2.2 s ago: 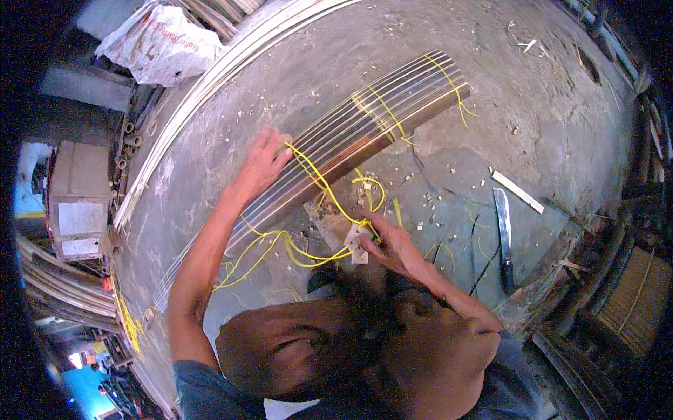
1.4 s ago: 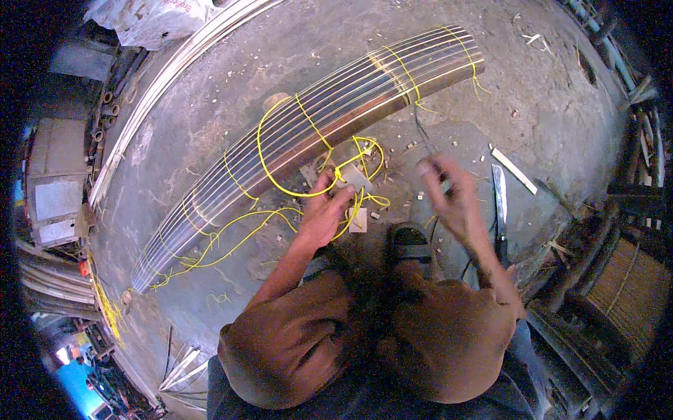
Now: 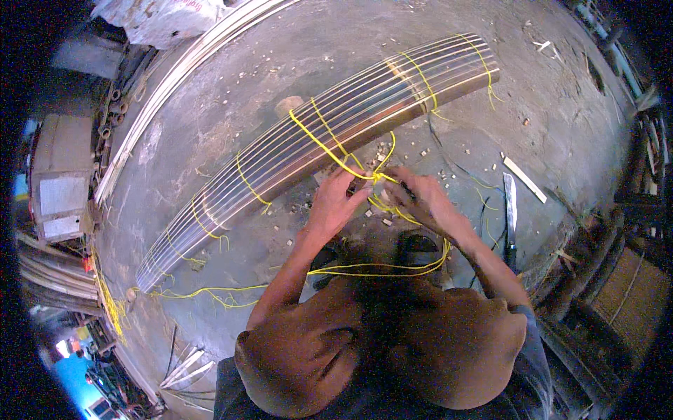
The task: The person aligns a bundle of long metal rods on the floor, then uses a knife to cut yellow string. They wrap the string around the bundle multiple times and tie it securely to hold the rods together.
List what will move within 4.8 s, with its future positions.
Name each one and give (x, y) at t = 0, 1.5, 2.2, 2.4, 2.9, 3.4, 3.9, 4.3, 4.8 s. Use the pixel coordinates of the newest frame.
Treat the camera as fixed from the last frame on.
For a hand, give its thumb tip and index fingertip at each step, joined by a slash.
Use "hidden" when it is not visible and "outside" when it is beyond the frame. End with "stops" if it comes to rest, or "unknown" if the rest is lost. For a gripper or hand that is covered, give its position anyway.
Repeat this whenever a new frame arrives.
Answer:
bundle of long tied slats: (321, 131) (314, 127) (311, 134) (315, 132) (314, 132) (313, 129) (316, 125) (316, 121) (299, 124)
yellow rope with wooden blocks: (376, 181) (332, 168) (339, 164) (339, 168) (339, 168) (334, 166) (340, 165) (339, 165) (354, 172)
left hand: (369, 191)/(361, 177) (301, 148)/(292, 148) (309, 153)/(302, 144) (308, 152)/(302, 148) (306, 148)/(296, 146) (307, 155)/(304, 147) (312, 162)/(312, 145) (319, 162)/(321, 147) (312, 158)/(314, 138)
right hand: (397, 189)/(392, 176) (333, 165)/(332, 166) (337, 170)/(337, 151) (339, 166)/(338, 152) (336, 162)/(339, 156) (330, 159)/(333, 152) (334, 153)/(344, 150) (336, 159)/(341, 151) (332, 138)/(331, 136)

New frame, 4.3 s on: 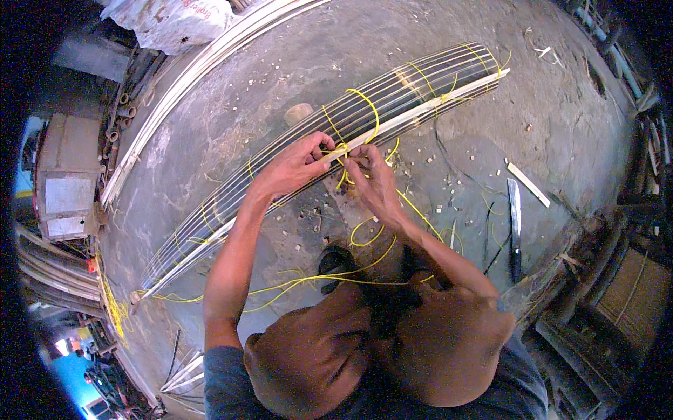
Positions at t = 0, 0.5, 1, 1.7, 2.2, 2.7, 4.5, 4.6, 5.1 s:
bundle of long tied slats: (329, 126) (313, 128) (310, 133) (326, 131) (325, 135) stops
yellow rope with wooden blocks: (349, 170) (362, 177) (354, 176) (355, 164) (345, 183) (356, 181) (357, 173) (357, 170) (352, 161)
left hand: (331, 166)/(332, 151) (324, 163)/(326, 143) (328, 171)/(326, 151) (325, 156)/(321, 150) (320, 149)/(305, 156) (322, 154)/(314, 156) stops
right hand: (347, 163)/(352, 156) (343, 142)/(343, 141) (332, 140)/(333, 133) (340, 166)/(340, 158) (337, 199)/(343, 187) (357, 159)/(353, 163) (360, 186)/(351, 170) (365, 192)/(357, 174) (356, 174)/(359, 164)

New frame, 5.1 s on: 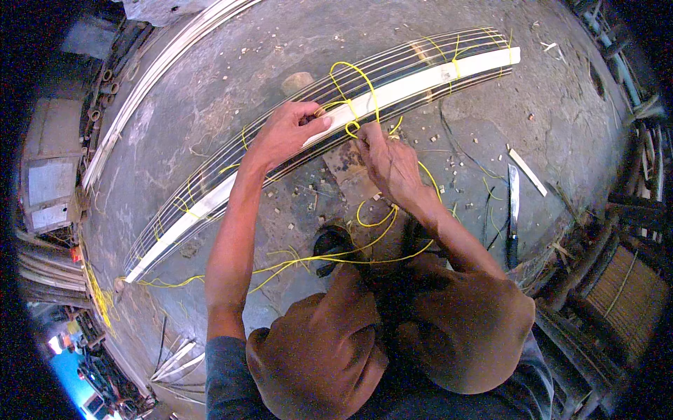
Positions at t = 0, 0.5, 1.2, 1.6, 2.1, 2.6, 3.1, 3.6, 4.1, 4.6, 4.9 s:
bundle of long tied slats: (336, 107) (332, 100) (329, 99) (332, 98) (325, 98) (322, 100) (334, 98) (329, 101) (347, 94) (345, 90) (355, 87)
yellow rope with wooden blocks: (360, 134) (358, 124) (355, 128) (368, 147) (367, 149) (359, 145) (362, 133) (351, 132) (369, 129) (371, 126) (368, 132)
left hand: (328, 123)/(318, 128) (337, 126)/(332, 121) (335, 136)/(333, 118) (335, 136)/(331, 122) (333, 134)/(326, 117) (334, 135)/(327, 120) (346, 110)/(338, 108) (336, 112)/(331, 110) (343, 119)/(345, 104) (345, 91)/(337, 92) (353, 103)/(351, 101)
right hand: (363, 148)/(367, 138) (348, 134)/(359, 123) (350, 137)/(364, 130) (366, 141)/(372, 131) (344, 125)/(347, 118) (343, 82)/(359, 80) (346, 54)/(372, 54) (332, 4)/(336, 14) (262, 11)/(274, 9) (455, 4)/(450, 20) (405, 101)/(398, 108)

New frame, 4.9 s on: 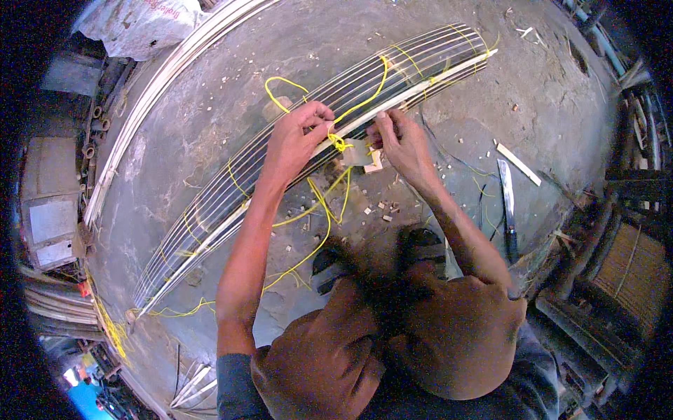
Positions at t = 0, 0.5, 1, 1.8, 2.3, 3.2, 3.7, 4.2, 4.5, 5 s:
bundle of long tied slats: (331, 107) (335, 115) (328, 114) (311, 127) (314, 127) (310, 134) (319, 130) stops
yellow rope with wooden blocks: (349, 150) (345, 149) (340, 148) (333, 155) (336, 152) (350, 172) (359, 178) (340, 172) (336, 168) (350, 172)
left hand: (330, 124)/(328, 122) (347, 113)/(327, 120) (342, 114)/(326, 123) (301, 127)/(301, 134) (302, 129)/(305, 122) (311, 151)/(302, 153) (316, 149)/(309, 149) (317, 175)/(321, 161) (332, 159)/(324, 156) (326, 160)/(318, 157)
right hand: (382, 114)/(377, 121) (378, 105)/(382, 110) (368, 125)/(369, 115) (311, 208)/(314, 201) (329, 148)/(339, 136) (349, 152)/(337, 168) (354, 165)/(346, 173) (339, 175)/(340, 166) (339, 184)/(332, 166) (373, 160)/(367, 150)

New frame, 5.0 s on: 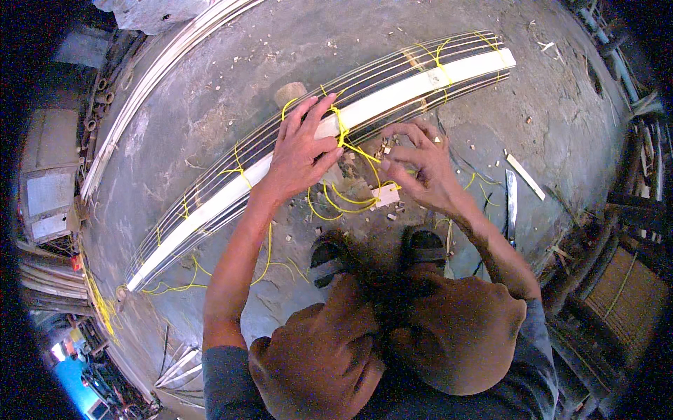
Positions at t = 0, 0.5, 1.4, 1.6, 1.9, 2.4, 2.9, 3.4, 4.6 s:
bundle of long tied slats: (331, 121) (329, 122) (327, 123) (330, 124) (327, 124) (324, 125) (326, 123) (329, 122) (296, 138)
yellow rope with wooden blocks: (363, 168) (351, 157) (349, 151) (348, 152) (342, 158) (342, 157) (343, 157) (350, 159) (332, 190)
left hand: (338, 153)/(330, 149) (334, 154)/(324, 153) (337, 152)/(327, 151) (343, 154)/(336, 149) (333, 146)/(329, 141) (328, 146)/(324, 142) (327, 140)/(323, 136) (343, 140)/(339, 129) (338, 182)/(330, 173)
right hand: (388, 159)/(383, 148) (355, 138)/(351, 124) (365, 132)/(365, 125) (378, 92)/(381, 110) (361, 111)/(350, 124) (345, 126)/(345, 115) (346, 144)/(341, 140) (373, 159)/(367, 126) (300, 153)/(312, 139)

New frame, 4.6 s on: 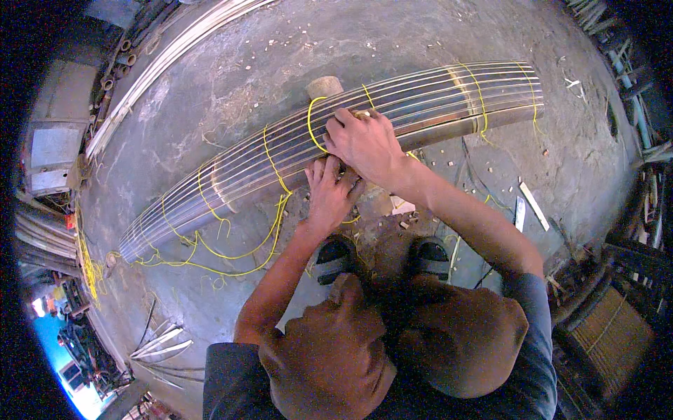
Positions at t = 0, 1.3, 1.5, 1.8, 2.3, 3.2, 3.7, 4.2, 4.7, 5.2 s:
yellow rope with wooden blocks: (352, 189) (365, 166) (372, 170) (380, 171) (365, 171) (240, 244) (271, 270) (347, 267) (379, 266) (302, 271)
left hand: (360, 182)/(354, 172) (333, 193)/(312, 181) (296, 228)/(291, 221) (194, 322)/(192, 320) (220, 387)/(220, 386) (193, 278)/(189, 268) (244, 301)/(241, 296) (204, 321)/(203, 322) (191, 289)/(190, 284) (263, 272)/(260, 261)
right hand: (329, 147)/(342, 135) (388, 201)/(392, 183) (419, 189)/(421, 181) (443, 184)/(436, 187) (394, 199)/(395, 175) (210, 286)/(220, 265) (244, 301)/(250, 282) (399, 235)/(392, 228) (511, 267)/(503, 270) (295, 282)/(306, 275)

